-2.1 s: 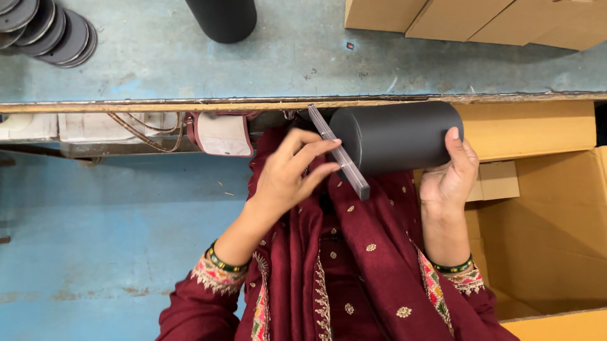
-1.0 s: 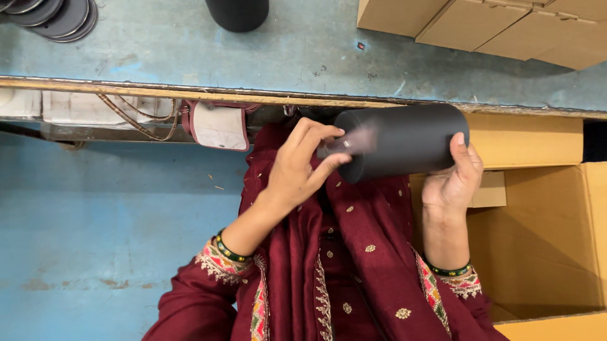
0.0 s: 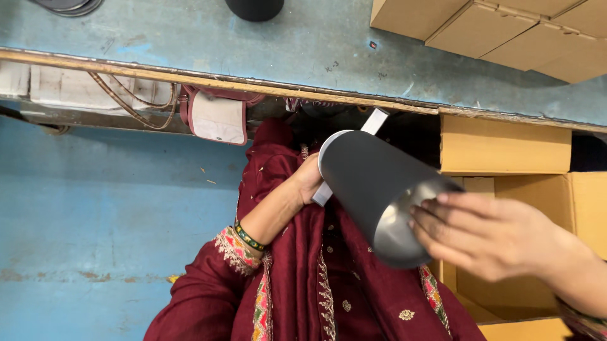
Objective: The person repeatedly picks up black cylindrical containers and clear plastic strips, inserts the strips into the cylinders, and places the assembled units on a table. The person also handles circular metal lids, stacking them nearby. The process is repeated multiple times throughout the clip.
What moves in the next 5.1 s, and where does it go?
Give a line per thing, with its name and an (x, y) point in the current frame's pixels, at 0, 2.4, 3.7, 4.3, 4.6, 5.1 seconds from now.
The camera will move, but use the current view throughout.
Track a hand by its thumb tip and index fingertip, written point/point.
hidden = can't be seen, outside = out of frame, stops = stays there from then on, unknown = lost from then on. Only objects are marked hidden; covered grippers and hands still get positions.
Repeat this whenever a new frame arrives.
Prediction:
clear plastic strip with pins: (372, 124) (141, 135) (323, 116) (335, 136) stops
black metal cylinder: (254, 9) (254, 9) (388, 149) (396, 150) stops
left hand: (340, 152)/(353, 155) (135, 126)/(154, 117) (329, 133)/(323, 107) (340, 140)/(334, 122) (343, 140)/(328, 118) (341, 135)/(331, 122)

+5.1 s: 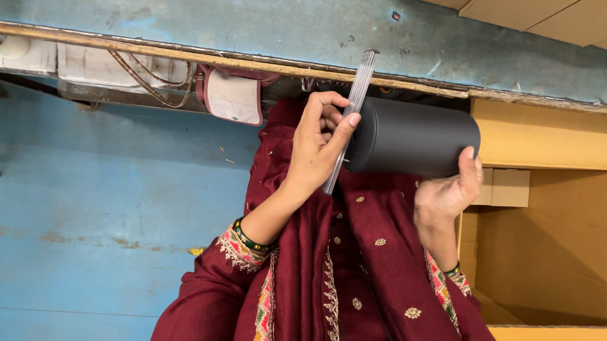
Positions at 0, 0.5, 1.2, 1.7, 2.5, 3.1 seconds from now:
clear plastic strip with pins: (350, 122) (352, 126) (355, 146) (348, 153) (344, 150) (356, 161)
black metal cylinder: (413, 138) (413, 141) (394, 156) (390, 157) (388, 155) (396, 149)
left hand: (355, 119)/(345, 104) (354, 120)/(346, 106) (346, 167)/(357, 146) (349, 149)/(347, 113) (349, 139)/(344, 112) (349, 165)/(344, 132)
right hand: (472, 149)/(464, 135) (471, 155)/(464, 143) (448, 149)/(436, 138) (447, 150)/(439, 140) (444, 149)/(436, 139) (454, 146)/(446, 136)

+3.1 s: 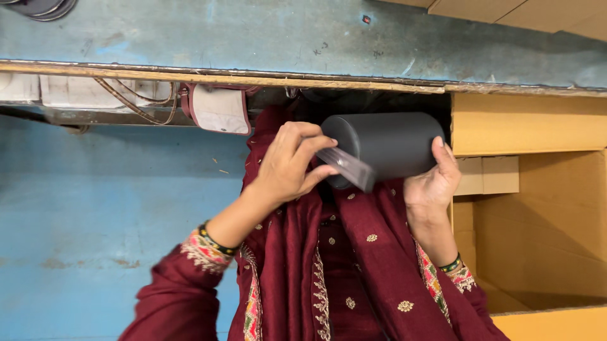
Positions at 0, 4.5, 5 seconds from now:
right hand: (440, 140)/(431, 130) (279, 172)/(292, 160) (335, 69)/(334, 76)

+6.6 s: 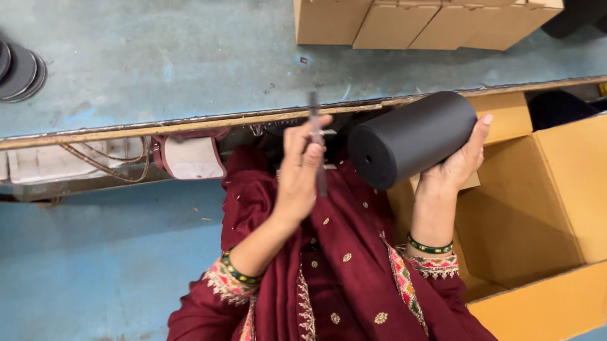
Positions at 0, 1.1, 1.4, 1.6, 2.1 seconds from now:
clear plastic strip with pins: (317, 143) (339, 178) stops
black metal cylinder: (414, 138) (389, 146) (384, 146) (384, 147) (380, 150)
left hand: (318, 146)/(323, 122) (350, 190)/(361, 194) stops
right hand: (493, 121)/(464, 110) (459, 120)/(435, 114) (456, 124)/(430, 121) (455, 125)/(430, 121) (452, 126)/(425, 122)

